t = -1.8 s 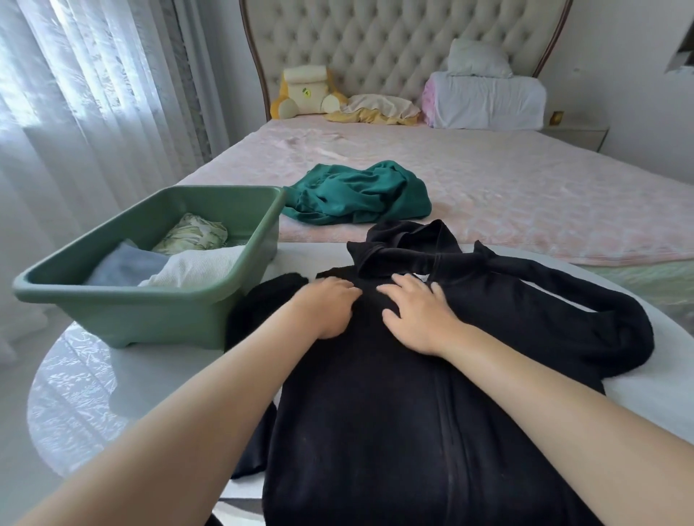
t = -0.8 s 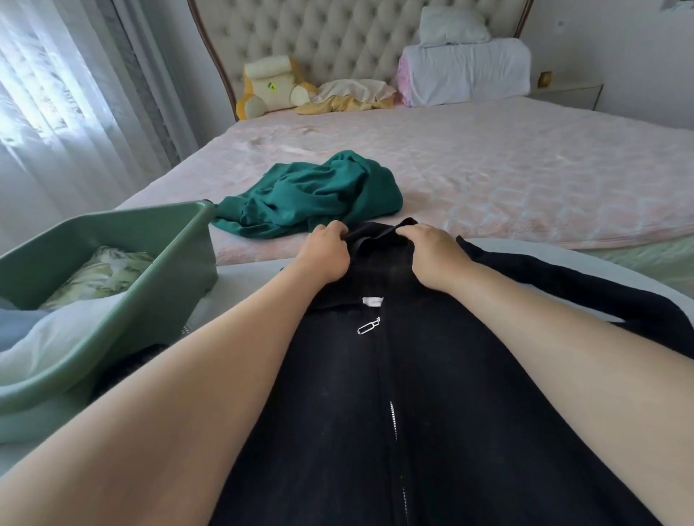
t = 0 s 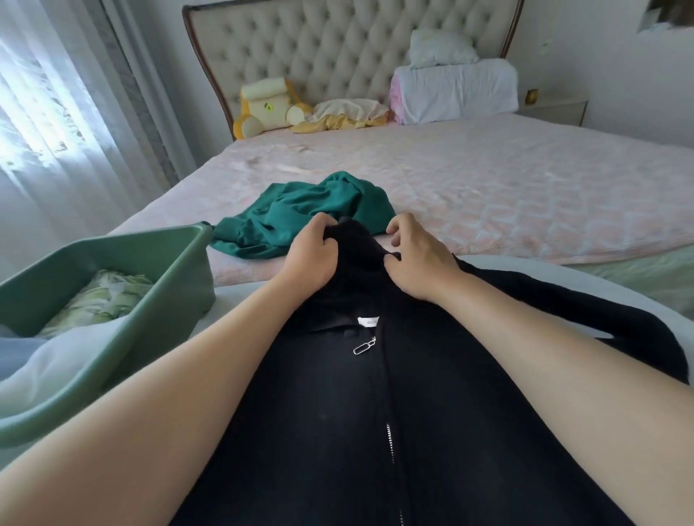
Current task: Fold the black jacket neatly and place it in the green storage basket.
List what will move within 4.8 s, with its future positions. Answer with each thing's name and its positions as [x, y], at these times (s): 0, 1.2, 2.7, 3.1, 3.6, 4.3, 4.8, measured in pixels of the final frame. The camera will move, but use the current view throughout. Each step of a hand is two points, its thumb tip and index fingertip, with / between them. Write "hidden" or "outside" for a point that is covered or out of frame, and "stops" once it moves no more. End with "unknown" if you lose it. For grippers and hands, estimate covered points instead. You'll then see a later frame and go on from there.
black hooded zip jacket: [388, 418] outside [401, 473] [399, 488] [396, 494] [402, 510] [399, 501]
left hand: [324, 241]/[339, 232] [296, 420]/[329, 412] [330, 355]/[335, 323] [299, 391]/[327, 348] [244, 384]/[301, 352] [363, 460]/[363, 383] [414, 485]/[421, 411]
right hand: [388, 255]/[391, 230] outside/[359, 464] [395, 351]/[389, 312] [365, 365]/[347, 360] [367, 454]/[311, 412] [396, 402]/[378, 380] [482, 402]/[441, 401]

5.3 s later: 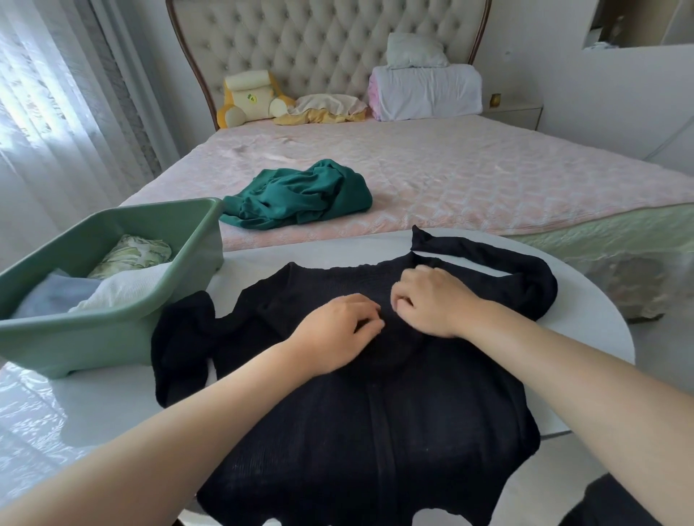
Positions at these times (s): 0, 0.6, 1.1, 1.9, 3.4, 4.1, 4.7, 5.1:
black hooded zip jacket: [371, 377] [374, 380] [351, 375] [357, 365] [376, 375] [372, 380] [376, 377] [380, 375]
left hand: [388, 323]/[380, 326] [328, 327]/[320, 296] [192, 273]/[211, 255] [242, 269]/[240, 274] [270, 265]/[273, 270] [311, 325]/[325, 316] [256, 286]/[276, 291] [278, 269]/[272, 290]
right hand: [397, 299]/[393, 306] [334, 332]/[334, 301] [211, 314]/[221, 282] [316, 275]/[304, 274] [420, 257]/[415, 254] [391, 286]/[376, 296] [334, 303]/[343, 298] [338, 305]/[343, 284]

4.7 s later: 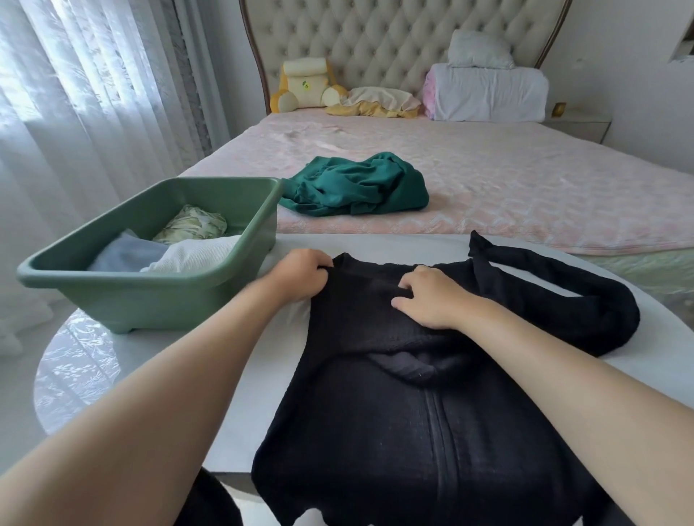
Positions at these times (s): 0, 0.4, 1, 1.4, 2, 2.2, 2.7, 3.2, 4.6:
left hand: [314, 271]/[331, 279] [337, 257]/[326, 278] [321, 269]/[335, 253] [354, 279]/[348, 260] [328, 258]/[330, 259] [346, 265]/[357, 264] [374, 352]/[381, 303] [430, 335]/[440, 291] [532, 335]/[529, 308]
right hand: [390, 299]/[399, 295] [394, 302]/[400, 281] [399, 297]/[400, 279] [407, 298]/[412, 293] [401, 283]/[413, 285] [402, 283]/[400, 261] [424, 336]/[397, 300] [518, 315]/[504, 310] [597, 315]/[579, 305]

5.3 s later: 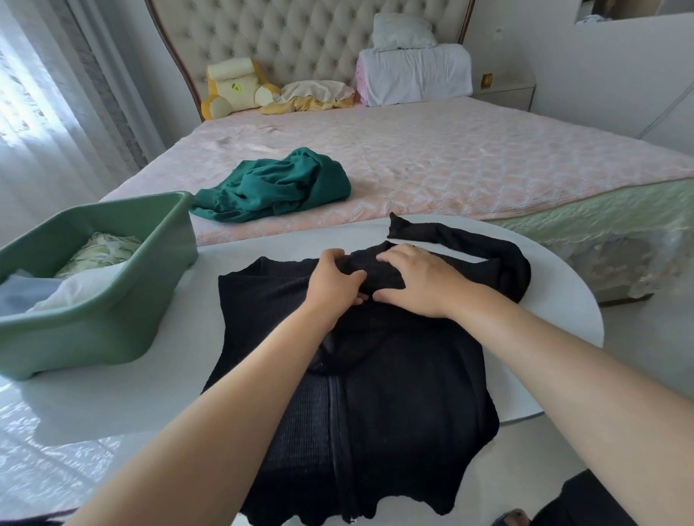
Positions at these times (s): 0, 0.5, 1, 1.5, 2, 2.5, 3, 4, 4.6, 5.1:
black hooded zip jacket: [345, 371] [345, 372] [343, 367] [330, 331] [333, 333] [345, 340] [342, 339] [324, 336] stops
left hand: [362, 269]/[343, 251] [366, 308]/[355, 279] [308, 281]/[306, 264] [294, 254]/[294, 242] [354, 243]/[366, 226] [426, 275]/[431, 257] [389, 241]/[392, 202] [257, 304]/[254, 276] [294, 267]/[282, 277] [276, 272]/[285, 252]
right hand: [373, 295]/[378, 251] [389, 312]/[375, 280] [363, 294]/[361, 265] [345, 264]/[345, 239] [411, 244]/[394, 231] [463, 253]/[459, 226] [440, 227]/[432, 194] [361, 281]/[335, 255] [349, 241]/[336, 243] [356, 245]/[337, 224]

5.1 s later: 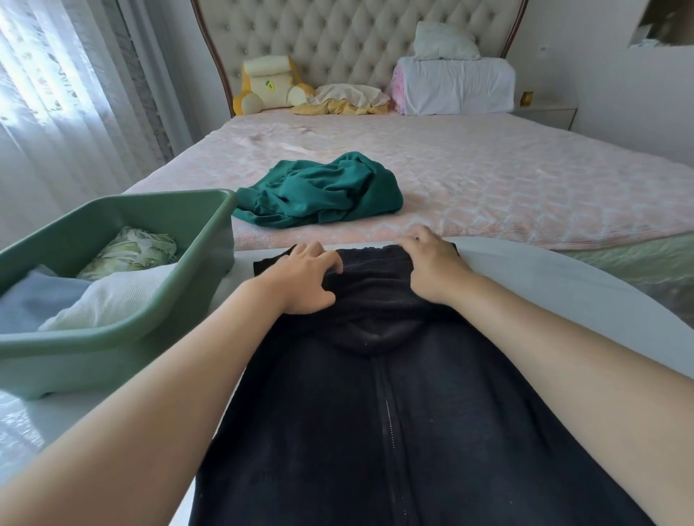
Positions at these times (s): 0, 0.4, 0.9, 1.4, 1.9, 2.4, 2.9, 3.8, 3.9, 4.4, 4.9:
left hand: [330, 294]/[340, 270] [288, 295]/[308, 288] [250, 315]/[278, 298] [296, 294]/[290, 291] [293, 254]/[286, 251] [345, 303]/[342, 276] [298, 300]/[321, 287] [285, 303]/[315, 306] [287, 310]/[334, 288] [329, 323]/[302, 265] [317, 278]/[317, 266]
right hand: [422, 269]/[399, 243] [404, 307]/[364, 276] [429, 301]/[384, 272] [405, 272]/[386, 272] [430, 254]/[419, 243] [385, 276]/[391, 251] [419, 308]/[386, 269] [335, 309]/[315, 307] [346, 296]/[330, 288] [347, 298]/[312, 246] [389, 281]/[370, 287]

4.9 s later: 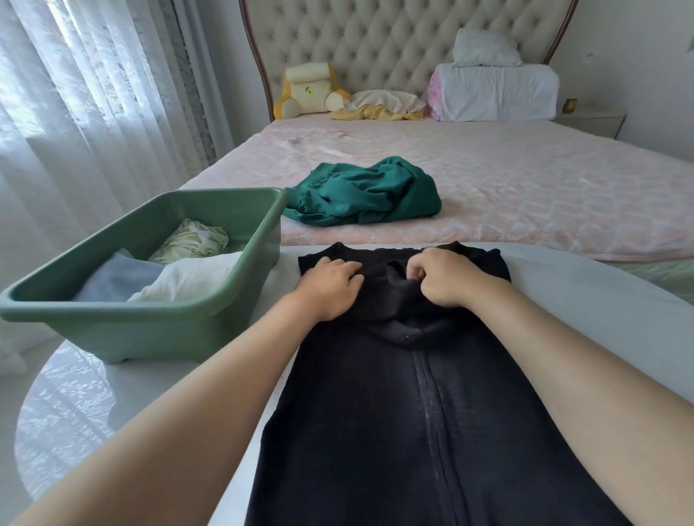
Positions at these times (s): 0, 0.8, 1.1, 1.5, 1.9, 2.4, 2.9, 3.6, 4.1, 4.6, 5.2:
black hooded zip jacket: [421, 369] [421, 371] [420, 369] [422, 370] [409, 376] [420, 380] [426, 375] [409, 353] [409, 356] [407, 343] [416, 359]
left hand: [361, 273]/[360, 263] [375, 286]/[371, 265] [321, 281]/[325, 263] [314, 286]/[300, 280] [321, 248]/[312, 250] [377, 269]/[388, 267] [375, 287]/[370, 264] [362, 269]/[357, 246] [356, 272]/[350, 254] [335, 355]/[316, 354] [389, 441]/[398, 433]
right hand: [431, 279]/[412, 285] [387, 277]/[375, 253] [387, 290]/[386, 267] [381, 301]/[370, 281] [354, 314]/[346, 293] [398, 250]/[400, 261] [418, 280]/[402, 268] [395, 295]/[387, 257] [396, 286]/[397, 255] [371, 394]/[353, 374] [407, 309]/[413, 319]

